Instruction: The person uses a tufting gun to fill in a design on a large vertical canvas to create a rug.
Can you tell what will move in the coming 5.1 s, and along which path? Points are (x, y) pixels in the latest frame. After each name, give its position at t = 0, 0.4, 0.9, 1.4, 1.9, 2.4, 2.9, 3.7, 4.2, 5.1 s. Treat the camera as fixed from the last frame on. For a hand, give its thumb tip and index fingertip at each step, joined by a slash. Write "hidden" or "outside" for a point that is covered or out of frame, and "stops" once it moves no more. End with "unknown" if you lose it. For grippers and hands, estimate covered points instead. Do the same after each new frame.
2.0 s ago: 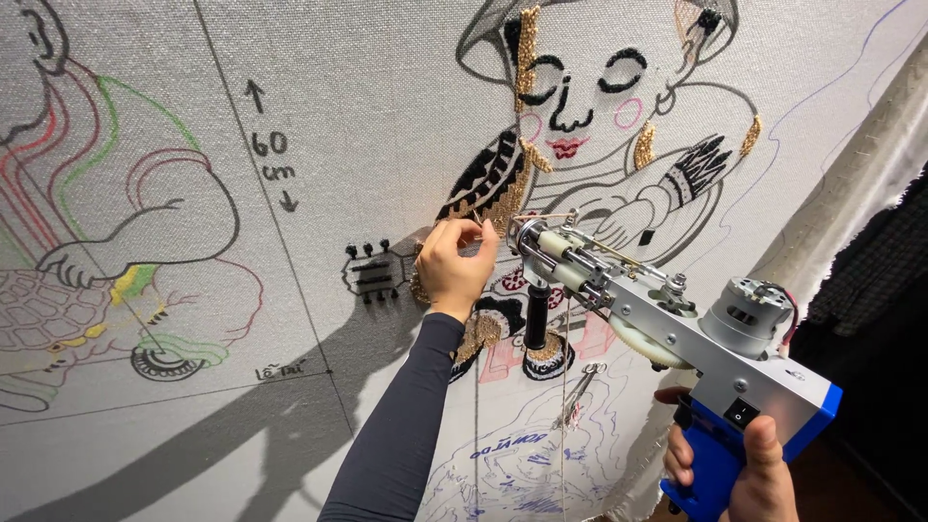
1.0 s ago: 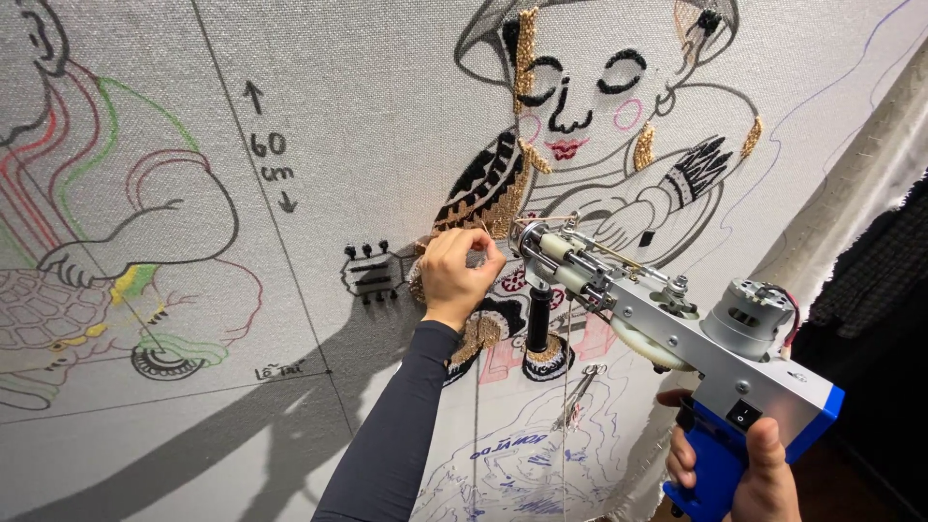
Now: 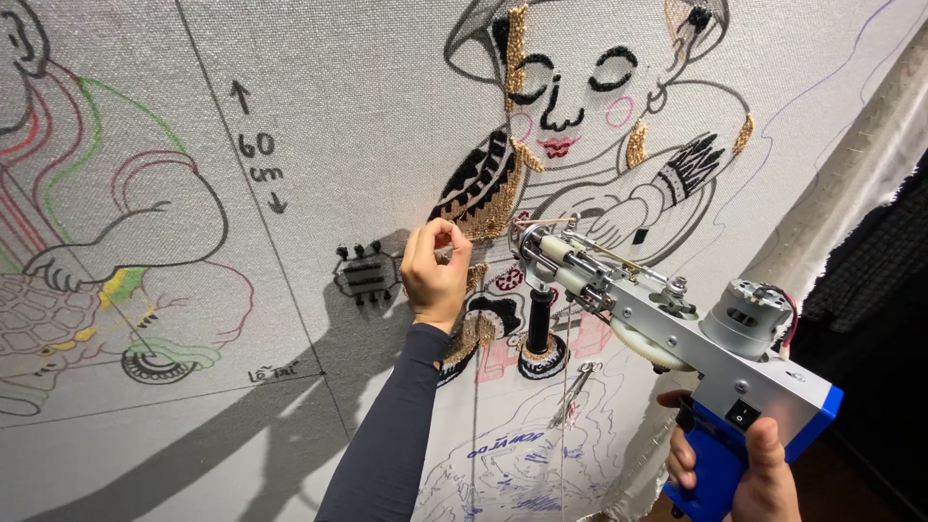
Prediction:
silver and blue tufting gun: (696, 348) (693, 347) (686, 339) (674, 326) (669, 322) (671, 321) (668, 317) (592, 326) (597, 325) (604, 325)
left hand: (458, 230)/(453, 228) (463, 219)/(458, 215) (495, 297)/(488, 294) (550, 298)/(544, 291) (546, 293)/(543, 294) (547, 298)/(545, 303) (548, 295)/(545, 302) (507, 281)/(503, 282) (508, 278)/(498, 273) (513, 277)/(504, 271)
right hand: (771, 416)/(670, 406) (767, 416)/(668, 407) (768, 413)/(662, 403) (756, 396)/(649, 385) (746, 388)/(645, 382) (740, 380)/(648, 382) (736, 382)/(645, 381) (572, 382)/(588, 404) (575, 377)/(586, 396) (586, 378)/(588, 394)

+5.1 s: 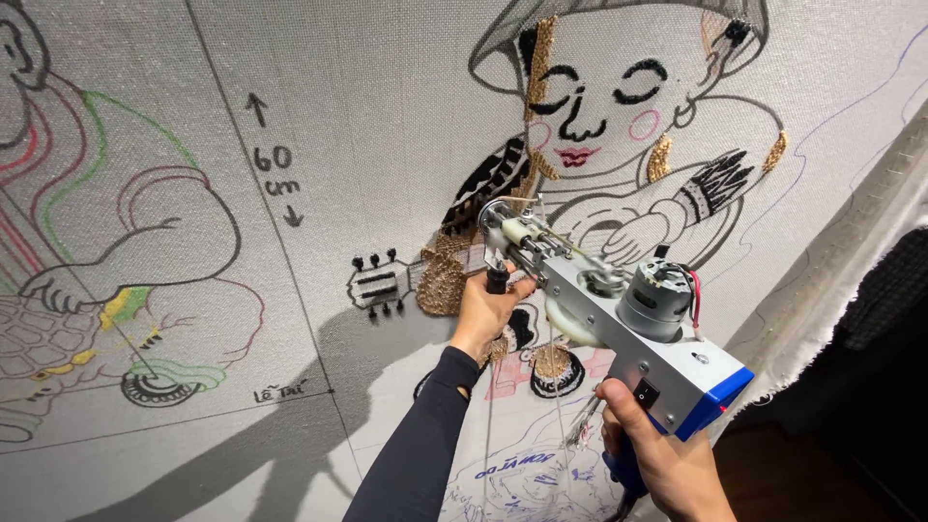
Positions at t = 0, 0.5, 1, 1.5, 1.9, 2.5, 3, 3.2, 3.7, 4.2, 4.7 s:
silver and blue tufting gun: (625, 334) (626, 339) (625, 337) (662, 337) (707, 346) (690, 343) (688, 343) (688, 341) (639, 330) (614, 338) (617, 336)
left hand: (531, 283)/(522, 276) (530, 281)/(519, 269) (530, 279)/(519, 283) (547, 293)/(544, 277) (572, 303)/(578, 308) (561, 306)/(568, 308) (562, 307)/(569, 309) (560, 306)/(568, 307) (537, 290)/(537, 291) (516, 287)/(516, 289) (518, 283)/(521, 285)
right hand: (609, 387)/(610, 403) (607, 394)/(616, 414) (604, 393)/(618, 421) (664, 397)/(642, 386) (739, 418)/(688, 403) (715, 408)/(677, 400) (710, 405)/(668, 402) (709, 403)/(675, 401) (639, 390)/(630, 387) (598, 389)/(590, 393) (603, 389)/(596, 401)

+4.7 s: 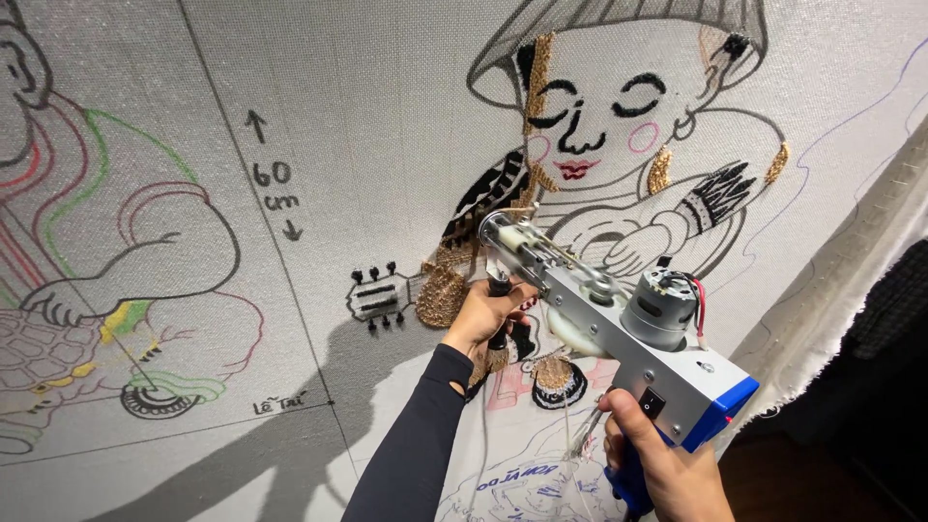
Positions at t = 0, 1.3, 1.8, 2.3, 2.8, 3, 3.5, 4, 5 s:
silver and blue tufting gun: (628, 342) (726, 353) (709, 365) (625, 366) (325, 324) (337, 332) (396, 388) (416, 395) (440, 410)
left hand: (527, 290)/(530, 291) (590, 322)/(591, 310) (572, 344)/(581, 341) (505, 361)/(513, 371) (247, 369)/(248, 383) (263, 381)/(264, 395) (308, 408)/(309, 409) (336, 417)/(338, 416) (353, 421)/(355, 423)
right hand: (615, 395)/(608, 408) (762, 422)/(701, 411) (759, 442)/(703, 420) (535, 490)/(528, 473) (689, 477)/(672, 464) (757, 351)/(732, 339) (544, 238)/(518, 233) (474, 237)/(483, 232) (472, 239)/(482, 240)

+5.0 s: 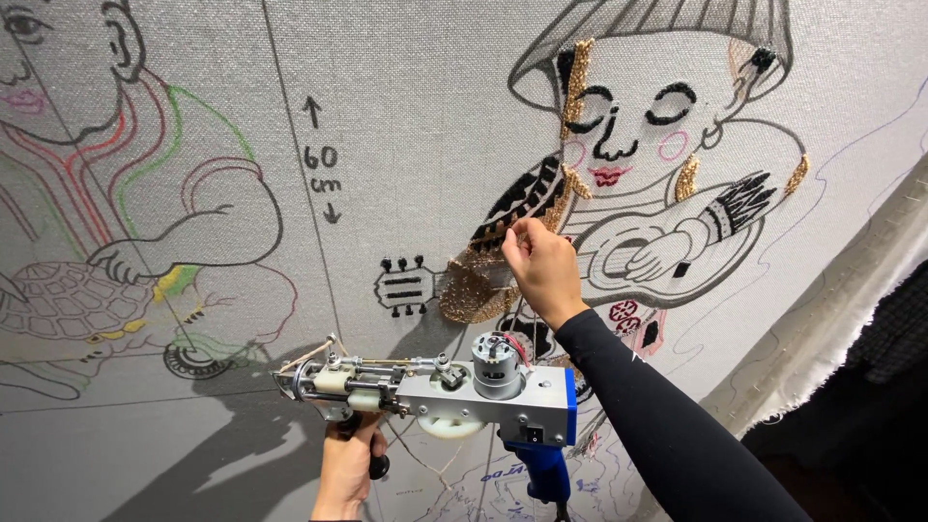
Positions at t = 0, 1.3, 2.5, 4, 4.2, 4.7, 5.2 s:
silver and blue tufting gun: (461, 403) (457, 409) (471, 405) (720, 349) (721, 343) stops
left hand: (376, 408)/(377, 411) (374, 422)/(374, 425) (385, 421)/(388, 426) (586, 304)/(583, 300) (594, 302)/(588, 293) stops
right hand: (507, 235)/(516, 236) (497, 241)/(507, 242) (529, 381)/(521, 360) (735, 408)/(716, 405) (735, 402)/(716, 401) stops

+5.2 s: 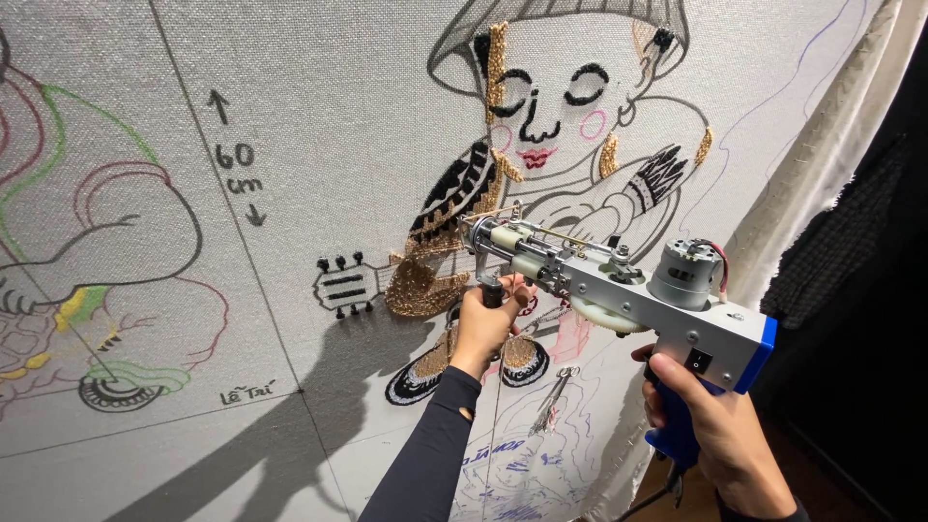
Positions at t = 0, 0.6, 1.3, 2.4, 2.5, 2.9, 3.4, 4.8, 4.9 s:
silver and blue tufting gun: (641, 307) (631, 303) (567, 315) (570, 312) (571, 310) (575, 310) (595, 314) (620, 309) (614, 310)
left hand: (529, 288)/(522, 283) (524, 285)/(517, 279) (489, 279)/(482, 280) (488, 276)/(480, 273) (488, 275)/(480, 272) (487, 275)/(479, 271) (497, 279)/(497, 278) (518, 290)/(515, 289) (516, 288)/(514, 289)
right hand: (656, 358)/(643, 361) (645, 353)/(636, 357) (557, 366)/(565, 376) (559, 356)/(554, 369) (560, 355)/(555, 369) (563, 354)/(558, 370) (591, 362)/(585, 371) (628, 358)/(609, 367) (617, 359)/(606, 369)

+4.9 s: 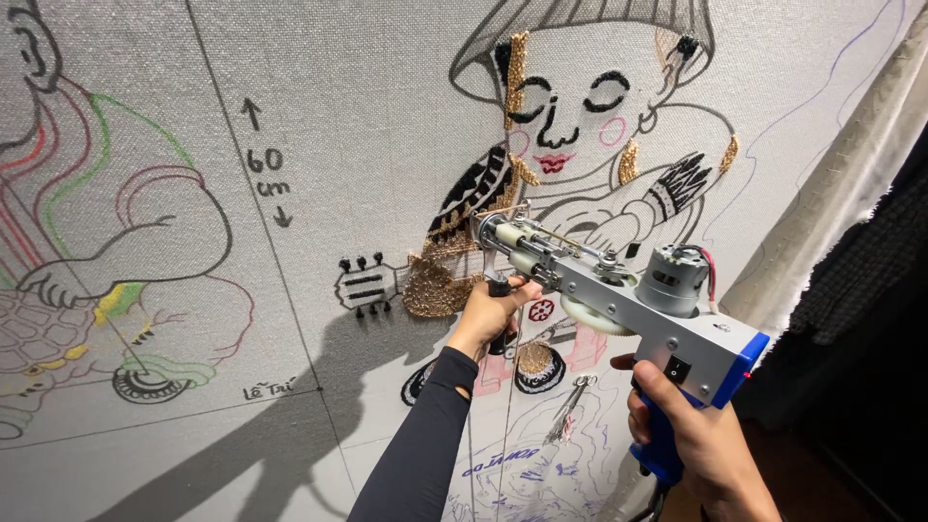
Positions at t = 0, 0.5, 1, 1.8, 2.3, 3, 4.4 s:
silver and blue tufting gun: (637, 315) (593, 327) (591, 331) (587, 328) (642, 316) (646, 322) (587, 323)
left hand: (534, 288)/(533, 289) (511, 281)/(506, 290) (506, 280)/(503, 287) (503, 273)/(501, 276) (521, 283)/(528, 286) (536, 300)/(532, 300) (504, 281)/(500, 279)
right hand: (638, 367)/(626, 376) (579, 375)/(596, 402) (575, 376)/(595, 405) (573, 375)/(591, 395) (651, 375)/(635, 377) (658, 374)/(630, 380) (571, 369)/(581, 389)

